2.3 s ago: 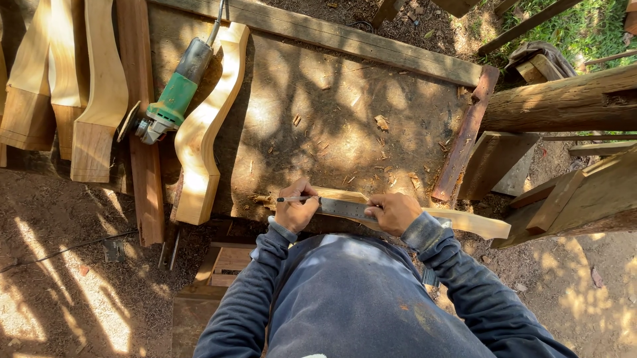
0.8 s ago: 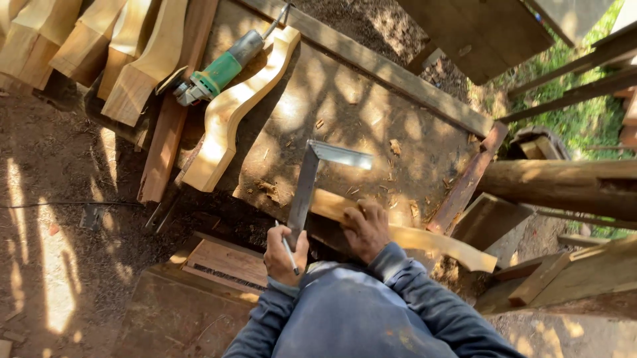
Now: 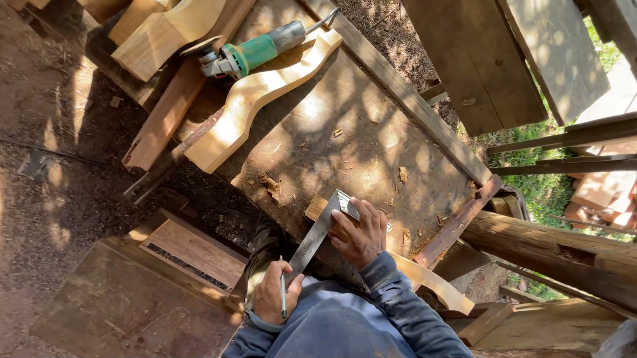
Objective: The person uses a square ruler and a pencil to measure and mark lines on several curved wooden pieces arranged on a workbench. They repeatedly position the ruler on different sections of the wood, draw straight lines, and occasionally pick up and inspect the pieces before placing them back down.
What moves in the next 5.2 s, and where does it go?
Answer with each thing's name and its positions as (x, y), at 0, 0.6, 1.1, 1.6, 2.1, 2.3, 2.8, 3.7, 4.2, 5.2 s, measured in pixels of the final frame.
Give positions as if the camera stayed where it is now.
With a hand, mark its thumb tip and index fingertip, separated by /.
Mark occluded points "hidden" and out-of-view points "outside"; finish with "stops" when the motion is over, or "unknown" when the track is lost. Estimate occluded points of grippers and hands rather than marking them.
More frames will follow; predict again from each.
metal try square: (323, 225) (323, 227) (323, 226) (321, 227) (327, 221) (328, 221) (322, 225) (324, 221) (322, 222) (386, 159)
pencil: (283, 288) (284, 290) (285, 290) (282, 288) (303, 223) (306, 222) (281, 240) (301, 233) (298, 234) (302, 201)
curved wooden leg: (393, 259) (393, 258) (392, 258) (392, 258) (396, 261) (396, 260) (395, 260) (395, 264) (395, 265) (372, 243)
left hand: (301, 276)/(286, 268) (301, 277)/(287, 271) (302, 278)/(289, 272) (300, 276)/(287, 271) (316, 218)/(314, 209) (317, 217)/(316, 211) (295, 237)/(293, 231) (307, 228)/(305, 220) (307, 229)/(300, 230) (319, 196)/(316, 188)
right hand: (333, 238)/(335, 213) (335, 240)/(334, 215) (334, 242)/(333, 215) (334, 242)/(332, 216) (334, 241)/(333, 216) (334, 242)/(334, 216) (334, 243)/(331, 218) (334, 244)/(328, 217) (334, 244)/(327, 217) (361, 204)/(357, 188)

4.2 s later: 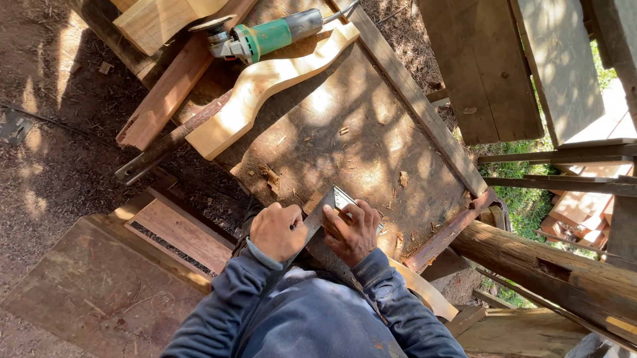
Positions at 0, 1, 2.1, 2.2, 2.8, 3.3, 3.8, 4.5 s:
metal try square: (320, 213) (392, 156) (327, 188) (338, 186) stops
pencil: (295, 223) (302, 190) (280, 217) (290, 215) (299, 214) (299, 216) (301, 216) (286, 230)
curved wooden leg: (389, 263) (368, 239) (350, 227) (342, 221) (334, 212) stops
left hand: (305, 218)/(297, 219) (321, 187)/(317, 178) (291, 211)/(295, 219) (303, 211)/(301, 223) (312, 211)/(313, 222) (309, 211)/(312, 222) (313, 211)/(314, 220) (278, 205)/(291, 212)
right hand: (329, 236)/(326, 208) (362, 199)/(359, 183) (320, 233)/(344, 191) (315, 240)/(341, 195) (318, 243)/(326, 198) (315, 240)/(326, 197) stops

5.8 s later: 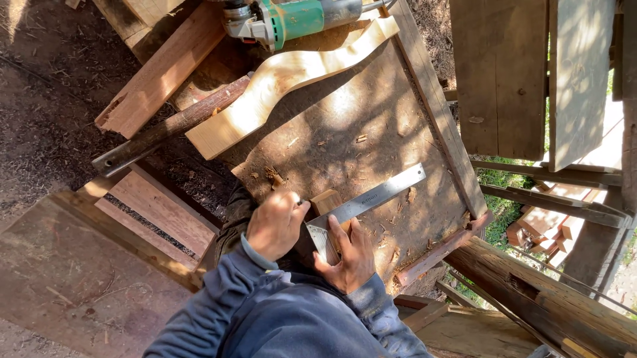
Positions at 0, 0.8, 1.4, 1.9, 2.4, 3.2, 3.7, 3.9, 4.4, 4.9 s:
metal try square: (353, 207) (351, 205) (353, 205) (356, 202) (348, 188) (311, 129) (338, 130) (349, 143) stops
pencil: (300, 204) (302, 220) (305, 205) (322, 209) (299, 210) (260, 145) (289, 154) (317, 159) (278, 131) (235, 99)
curved wooden leg: (338, 227) (337, 229) (335, 233) (336, 236) (327, 217) (343, 236) (343, 240) (349, 234) (354, 173) (338, 123)
left hand: (309, 209)/(297, 210) (315, 226)/(307, 230) (308, 200)/(310, 199) (337, 212)/(332, 206) (314, 211)/(300, 202) (280, 148)/(274, 138) (304, 163)/(296, 161) (325, 145)/(323, 168) (264, 196)/(267, 152) (248, 179)/(259, 166)
right hand: (318, 257)/(333, 217) (314, 254)/(331, 214) (313, 254)/(329, 215) (313, 253)/(330, 215) (311, 237)/(332, 196) (354, 255)/(378, 238) (356, 273)/(372, 250) (361, 266)/(383, 239) (375, 180)/(391, 157) (355, 157)/(398, 143)

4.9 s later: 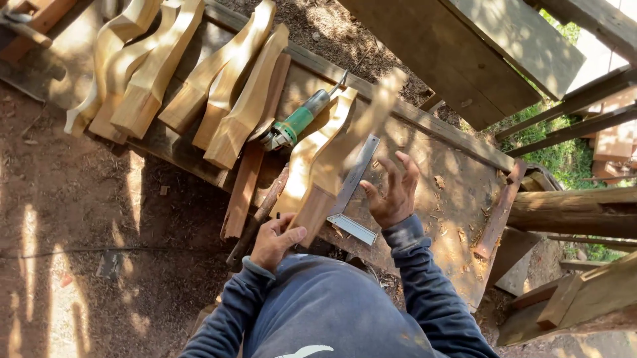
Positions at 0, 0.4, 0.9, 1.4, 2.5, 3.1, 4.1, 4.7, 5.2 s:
metal try square: (350, 187) (350, 187) (356, 170) (373, 179) stops
pencil: (271, 187) (242, 184) (238, 165) hidden (168, 101) (191, 153) hidden (213, 119) (228, 126)
curved wooden leg: (343, 159) (298, 122) (300, 96) (279, 93) stops
curved wooden leg with pale patch: (204, 78) (204, 78) (204, 78) (204, 78) (217, 32) (227, 56) (365, 145) (461, 227) (452, 234)
curved wooden leg with pale patch: (233, 72) (233, 72) (233, 72) (233, 72) (233, 72) (233, 72) (233, 72) (263, 62) (243, 62)
left hand: (303, 232)/(306, 219) (268, 186)/(264, 175) (260, 162)/(263, 157) (255, 137)/(245, 131) (202, 94)/(189, 88) (190, 130)/(192, 132) (270, 189)/(252, 153) (232, 120)/(221, 120) (248, 130)/(232, 126)
right hand: (361, 182)/(382, 159) (369, 221)/(380, 204) (330, 215)/(338, 199) (314, 220)/(318, 207) (341, 236)/(345, 225) (342, 231)/(346, 221) (374, 152)/(371, 142) (484, 232)/(468, 215) (475, 244)/(462, 231)

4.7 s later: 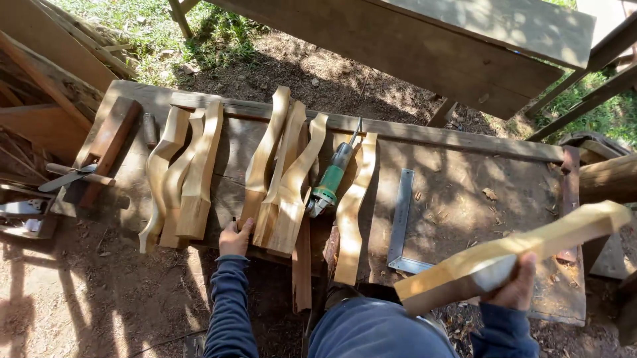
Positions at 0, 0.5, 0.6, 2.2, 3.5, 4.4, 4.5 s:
pencil: (235, 224) (249, 226) hidden hidden (202, 279) (247, 298) (248, 298)
curved wooden leg with pale patch: (508, 261) (497, 267) (493, 265) hidden (487, 282) (487, 272) (488, 275)
curved wooden leg with pale patch: (263, 159) (245, 168) (241, 173) (215, 171) stops
curved wooden leg with pale patch: (283, 169) (283, 169) (283, 169) (283, 169) (237, 208) (240, 202) (239, 203)
left hand: (251, 219)/(241, 221) (268, 223)/(253, 223) (259, 227)/(236, 224) (251, 258)/(233, 255) (219, 266)/(218, 263) (223, 270)/(240, 265) (223, 269)/(243, 264)
right hand: (534, 258)/(510, 241) (531, 272)/(510, 259) (529, 268)/(509, 253) unknown

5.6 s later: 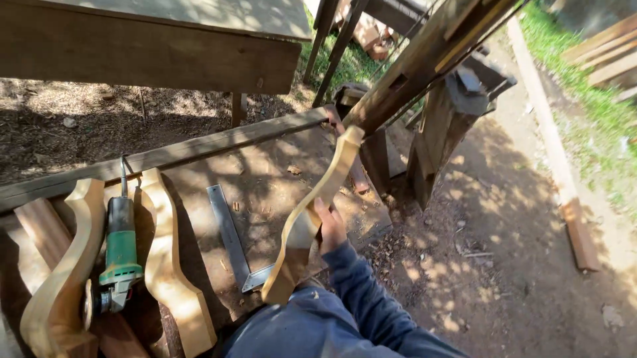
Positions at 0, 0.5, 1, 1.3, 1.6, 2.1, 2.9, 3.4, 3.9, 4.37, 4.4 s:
curved wooden leg with pale patch: (311, 214) (319, 198) (293, 221) (296, 196) (296, 198) (300, 210) (307, 211) (291, 212) (316, 165) (279, 164) (278, 161)
curved wooden leg with pale patch: hidden hidden outside outside outside outside (311, 176) (442, 172) (419, 144) (381, 137) (380, 135)
right hand: (321, 200)/(312, 194) (316, 209)/(312, 194) (289, 205)/(291, 213) (295, 188)/(290, 198) (296, 193)/(293, 195) (294, 199)/(302, 202) (298, 202)/(291, 193) (446, 197)/(433, 178) (383, 182)/(391, 149) (339, 192)/(339, 159) (340, 188)/(340, 154)

